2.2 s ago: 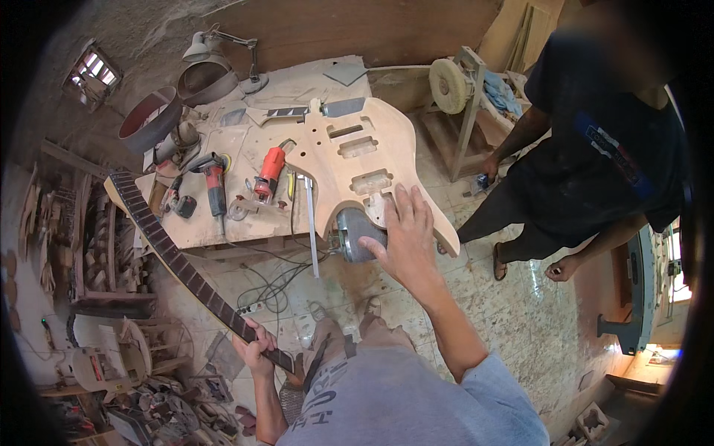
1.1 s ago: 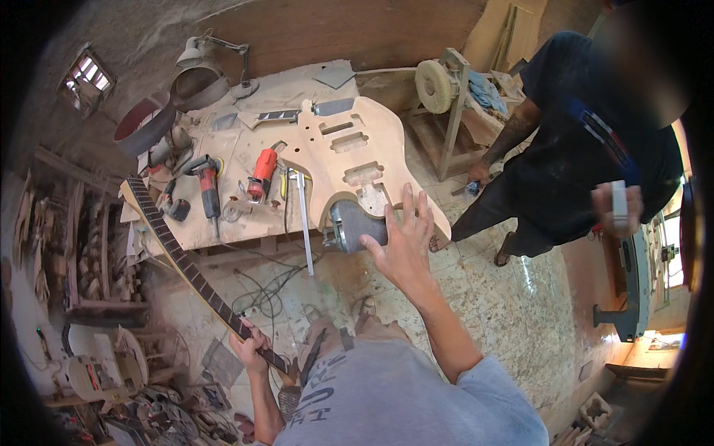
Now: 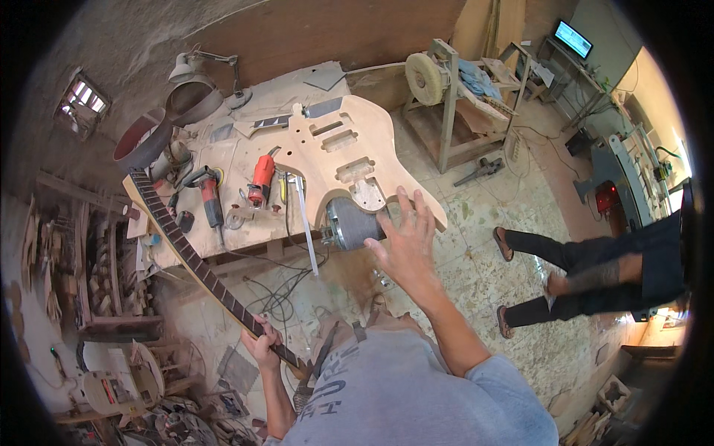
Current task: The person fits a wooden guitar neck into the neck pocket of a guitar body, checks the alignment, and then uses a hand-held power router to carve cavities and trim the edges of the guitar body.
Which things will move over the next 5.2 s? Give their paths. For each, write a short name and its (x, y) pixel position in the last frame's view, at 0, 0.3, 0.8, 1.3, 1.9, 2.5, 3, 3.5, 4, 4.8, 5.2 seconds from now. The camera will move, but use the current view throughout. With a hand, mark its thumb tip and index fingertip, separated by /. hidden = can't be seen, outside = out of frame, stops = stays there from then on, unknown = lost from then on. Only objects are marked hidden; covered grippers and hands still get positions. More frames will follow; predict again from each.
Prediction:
guitar neck with dark fretboard: (204, 275) (205, 278) (204, 277) (209, 283) (213, 284) (200, 268) (201, 292) (221, 298) (220, 285) (209, 246) (213, 247)
left hand: (267, 335)/(260, 320) (269, 337)/(261, 322) (266, 335)/(259, 319) (268, 338)/(259, 324) (260, 331)/(253, 318) (237, 321)/(234, 308) (248, 340)/(243, 329) (266, 338)/(260, 327) (262, 324)/(257, 314) (239, 297)/(238, 283) (248, 296)/(245, 284)
right hand: (368, 243)/(383, 208) (367, 238)/(383, 200) (360, 229)/(379, 192) (368, 241)/(383, 209) (378, 253)/(385, 238) (431, 204)/(444, 191) (433, 209)/(417, 201) (432, 209)/(416, 202) (441, 200)/(431, 200) (381, 191)/(409, 177) (378, 192)/(406, 177)

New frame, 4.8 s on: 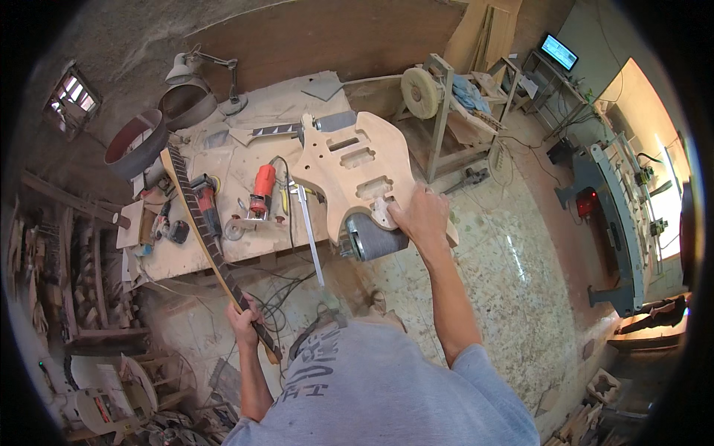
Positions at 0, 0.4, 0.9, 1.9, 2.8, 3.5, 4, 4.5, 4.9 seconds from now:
guitar neck with dark fretboard: (216, 259) (221, 260) (252, 181) (428, 282) (408, 281) (398, 276) stops
left hand: (250, 311)/(247, 297) (259, 310)/(255, 297) (330, 286)/(322, 256) (378, 188)/(380, 187) (376, 200)/(376, 190) (360, 204)/(365, 194) stops
right hand: (393, 205)/(418, 192) (391, 206)/(415, 192) (430, 203)/(417, 174) (410, 281)/(428, 242) (398, 292)/(416, 250) (398, 303)/(412, 251) stops

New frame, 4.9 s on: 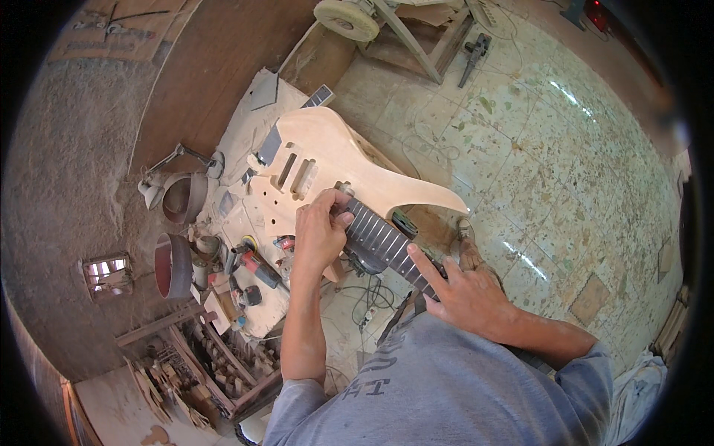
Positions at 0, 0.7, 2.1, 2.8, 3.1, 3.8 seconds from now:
guitar neck with dark fretboard: (418, 273) (438, 271) (486, 312) (496, 326) (491, 324) (462, 275)
left hand: (345, 215)/(344, 203) (354, 208)/(344, 199) (466, 326)/(459, 320) (473, 334)/(465, 325) (459, 331)/(452, 323) (345, 228)/(329, 196)
right hand: (430, 303)/(416, 244) (432, 288)/(428, 226) (519, 303)/(499, 311) (521, 320)/(498, 322) (520, 320)/(498, 321) (534, 331)/(509, 323)

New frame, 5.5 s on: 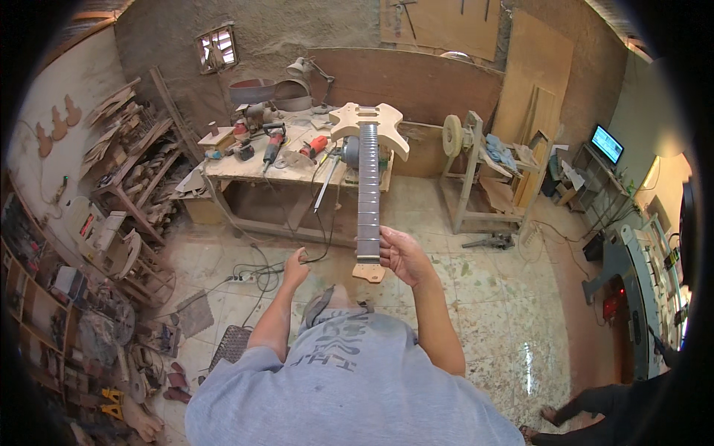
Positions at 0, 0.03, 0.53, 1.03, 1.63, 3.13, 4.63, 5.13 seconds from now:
guitar neck with dark fretboard: (369, 194) (368, 194) (371, 185) (372, 200) (257, 179) (258, 161) (264, 147) (264, 147)
blue-handled flat file: (659, 342) (659, 342) (659, 342) (659, 342) hidden (391, 246) (381, 220) (378, 217)
left hand: (308, 268)/(303, 245) (307, 269)/(303, 246) (309, 258)/(305, 246) (376, 196)/(381, 206) (266, 174)/(262, 179) (262, 166)/(256, 156) (382, 127)/(389, 119) (384, 126)/(390, 118)
right hand: (387, 229)/(368, 231) (387, 228)/(368, 231) (370, 240)/(365, 233) (379, 288)/(382, 277) (398, 265)/(401, 271) (360, 168)/(372, 172) (365, 173)/(379, 158) (359, 172)/(376, 156)

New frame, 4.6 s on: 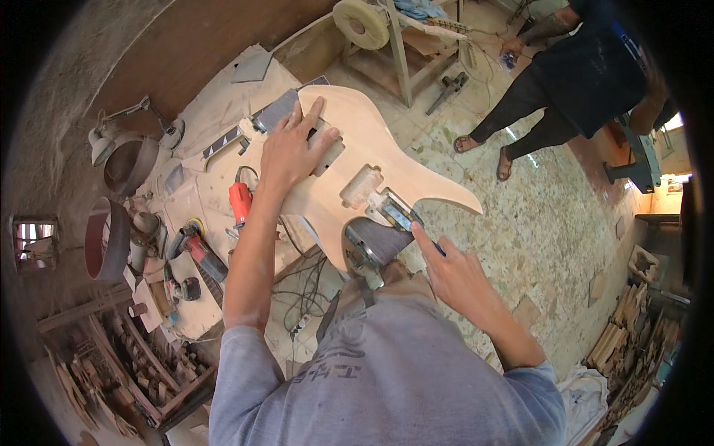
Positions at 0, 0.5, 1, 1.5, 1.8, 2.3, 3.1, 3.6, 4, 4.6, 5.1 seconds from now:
blue-handled flat file: (413, 225) (408, 228) (399, 228) (395, 224) (396, 223) (413, 226) (423, 229) (407, 230) (395, 232) stops
right hand: (428, 265)/(418, 223) (419, 270)/(414, 226) (403, 279)/(408, 230) (396, 278)/(406, 228) (394, 275)/(403, 227) (417, 272)/(417, 228) (446, 258)/(422, 221) (435, 259)/(408, 220) (423, 264)/(402, 225) (419, 270)/(397, 228) (419, 273)/(401, 229)

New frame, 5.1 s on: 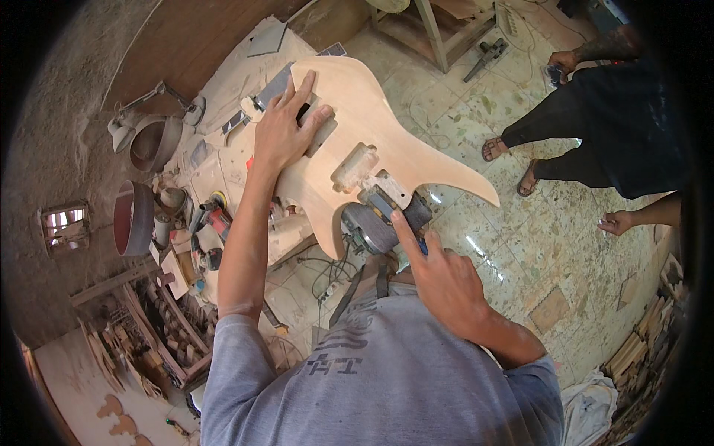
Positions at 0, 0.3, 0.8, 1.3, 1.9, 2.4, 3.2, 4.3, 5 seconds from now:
blue-handled flat file: (397, 220) (398, 216) (397, 217) (408, 216) (405, 223) (395, 218) (434, 231) (408, 224) (396, 222)
left hand: (330, 110)/(313, 72) (332, 110)/(312, 73) (331, 108)/(312, 73) (328, 108)/(309, 72) (328, 110)/(309, 74) (330, 107)/(310, 72) (351, 200)/(364, 196) (315, 163)/(308, 147) (315, 164)/(310, 155)
right hand: (425, 264)/(405, 215) (416, 259)/(405, 210) (417, 257)/(404, 212) (432, 258)/(415, 213) (435, 266)/(410, 218) (417, 264)/(402, 217) (438, 266)/(432, 222) (433, 260)/(412, 219) (416, 261)/(403, 220)

